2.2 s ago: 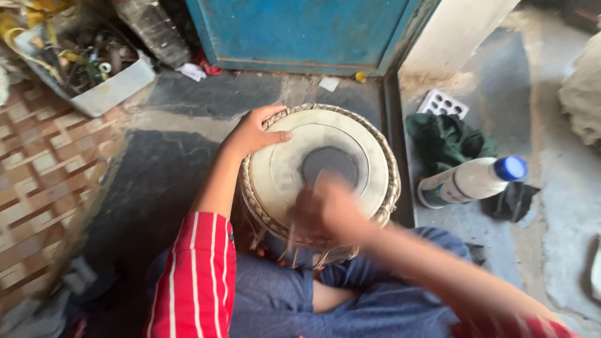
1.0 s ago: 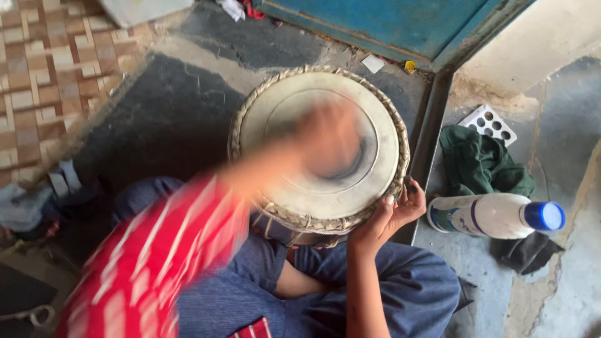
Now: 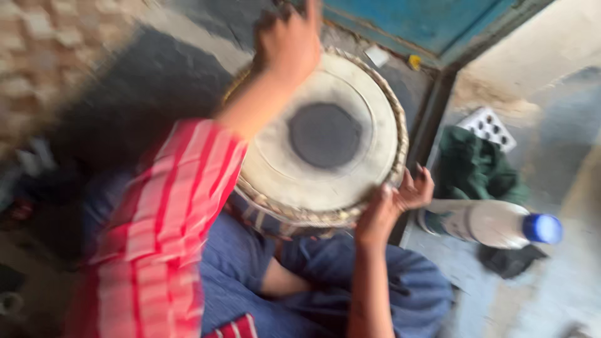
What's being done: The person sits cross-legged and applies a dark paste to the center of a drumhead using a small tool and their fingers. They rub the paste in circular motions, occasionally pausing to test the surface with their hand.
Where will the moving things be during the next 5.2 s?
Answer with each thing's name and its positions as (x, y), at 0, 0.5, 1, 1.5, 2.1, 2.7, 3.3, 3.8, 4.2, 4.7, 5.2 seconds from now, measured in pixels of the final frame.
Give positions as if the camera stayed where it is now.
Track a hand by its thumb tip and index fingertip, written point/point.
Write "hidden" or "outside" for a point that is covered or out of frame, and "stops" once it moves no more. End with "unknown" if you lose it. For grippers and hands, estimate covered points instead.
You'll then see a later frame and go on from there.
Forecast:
laced drum with cream head and black center patch: (315, 146) (309, 143) (312, 174) (300, 211) (292, 234) (293, 197) (279, 193) (311, 198) (321, 201) (306, 200) (305, 194)
smooth black polishing stone: hidden hidden hidden hidden hidden hidden (385, 160) (362, 208) (329, 241) (398, 180) (347, 192)
left hand: (349, 93)/(338, 62) (363, 149)/(354, 109) (375, 219)/(368, 168) (335, 172)/(315, 125) (325, 221)/(306, 171) (361, 278)/(360, 201) (272, 177)/(265, 124) (306, 212)/(305, 158) (298, 204)/(308, 165) (280, 186)/(284, 140) (289, 178)/(289, 137)
right hand: (386, 188)/(424, 173) (374, 188)/(421, 174) (384, 224)/(420, 204) (363, 258)/(387, 238) (348, 282)/(373, 268) (340, 249)/(362, 245) (366, 163)/(377, 164) (368, 191)/(376, 183) (379, 199)/(393, 178) (392, 173)/(417, 162) (367, 177)/(385, 139)

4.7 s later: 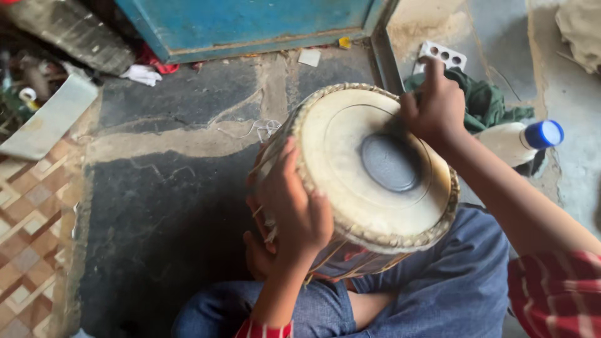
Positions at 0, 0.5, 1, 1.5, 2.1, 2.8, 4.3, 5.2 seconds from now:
laced drum with cream head and black center patch: (357, 183) (352, 178) (348, 184) (347, 179) (354, 176) (354, 175) (352, 186) (337, 200)
smooth black polishing stone: (406, 115) (374, 153) hidden hidden (368, 140) (377, 139) (404, 107) (408, 180)
left hand: (324, 186)/(298, 142) (326, 175)/(301, 136) (320, 173)/(297, 135) (318, 166)/(290, 126) (334, 168)/(294, 126) (344, 179)/(306, 135) (309, 183)/(280, 147) (362, 256)/(327, 208)
right hand: (397, 112)/(412, 89) (385, 129)/(379, 84) (359, 116)/(391, 66) (352, 104)/(388, 51) (365, 118)/(383, 73) (369, 125)/(398, 70) (367, 134)/(405, 68) (414, 157)/(411, 147)

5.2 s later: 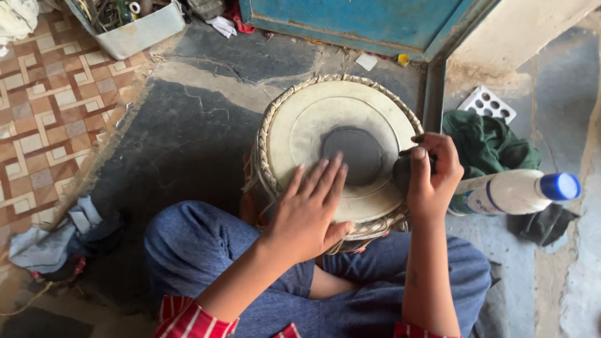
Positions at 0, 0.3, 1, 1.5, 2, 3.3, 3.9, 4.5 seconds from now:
left hand: (338, 216)/(324, 161) (376, 241)/(355, 171) (386, 190)/(364, 133) (384, 205)/(364, 143) (381, 190)/(368, 140) (389, 176)/(376, 158) (352, 103)/(348, 93) (351, 101)/(345, 91)
right hand: (418, 150)/(419, 143) (420, 153)/(421, 145) (424, 159)/(418, 156) (426, 161)/(419, 158) (432, 163)/(424, 162) (443, 169)/(461, 155) (414, 171)/(446, 154) (410, 182)/(448, 162)

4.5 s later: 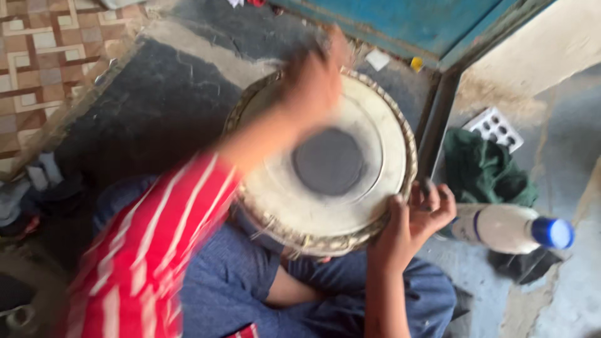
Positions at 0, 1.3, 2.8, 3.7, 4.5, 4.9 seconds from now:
left hand: (346, 101)/(342, 88) (334, 111)/(331, 95) (328, 99)/(323, 82) (340, 110)/(335, 92) (369, 149)/(367, 130) (368, 94)/(364, 77)
right hand: (393, 201)/(437, 186) (393, 195)/(443, 181) (404, 190)/(451, 187) (399, 189)/(445, 184) (405, 196)/(454, 194) (403, 200)/(453, 195)

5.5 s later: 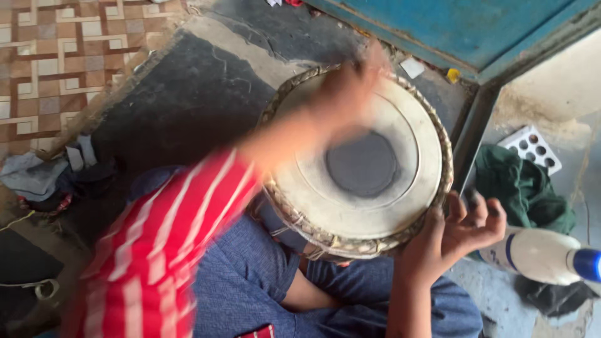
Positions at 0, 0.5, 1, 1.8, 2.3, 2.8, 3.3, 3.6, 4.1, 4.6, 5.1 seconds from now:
laced drum with cream head and black center patch: (353, 164) (351, 159) (353, 167) (345, 165) (342, 175) (344, 171) (344, 171) (351, 168) (344, 156) (355, 166) (348, 168)
left hand: (374, 103)/(371, 84) (397, 179)/(399, 157) (376, 103)/(371, 84) (393, 163)/(392, 140) (391, 58)/(381, 32) (407, 96)/(401, 69) (377, 95)/(366, 82) (359, 100)/(349, 80) (370, 138)/(365, 113) (386, 93)/(382, 71) (399, 173)/(404, 148)
right hand: (433, 208)/(486, 205) (439, 210)/(492, 204) (431, 211)/(460, 205) (421, 219)/(472, 222) (427, 207)/(478, 206) (415, 193)/(466, 194) (410, 209)/(480, 207) (408, 208)/(470, 206) (409, 210)/(465, 206) (435, 175)/(434, 131) (424, 214)/(445, 184)

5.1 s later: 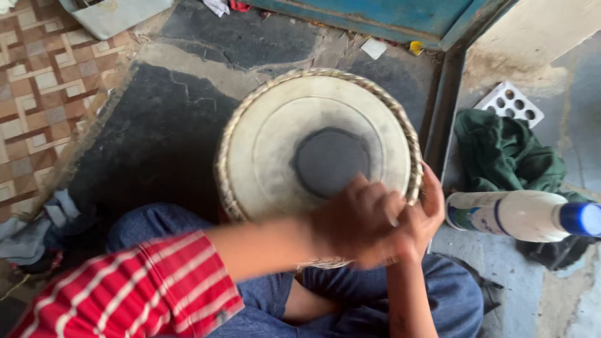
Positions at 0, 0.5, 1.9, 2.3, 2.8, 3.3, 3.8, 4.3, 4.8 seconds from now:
laced drum with cream head and black center patch: (318, 169) (321, 176) (318, 175) (314, 171) (312, 176) (288, 176) stops
flat dark gray cloth scrap: (488, 293) (488, 293) (488, 293) (488, 293) (488, 293) (488, 293) (464, 319) (472, 317) (470, 331)
left hand: (374, 161)/(374, 135) (333, 109)/(329, 84) (346, 100)/(344, 69) (344, 93)/(339, 71) (364, 319)/(365, 303) (333, 318)/(331, 311) (314, 313)/(318, 305) (314, 305)/(318, 295) (312, 304)/(317, 292)
right hand: (405, 199)/(421, 163) (410, 185)/(411, 139) (411, 167)/(421, 129) (402, 167)/(416, 135) (405, 171)/(419, 143) (460, 326)/(481, 327) outside outside (429, 322)/(432, 326)

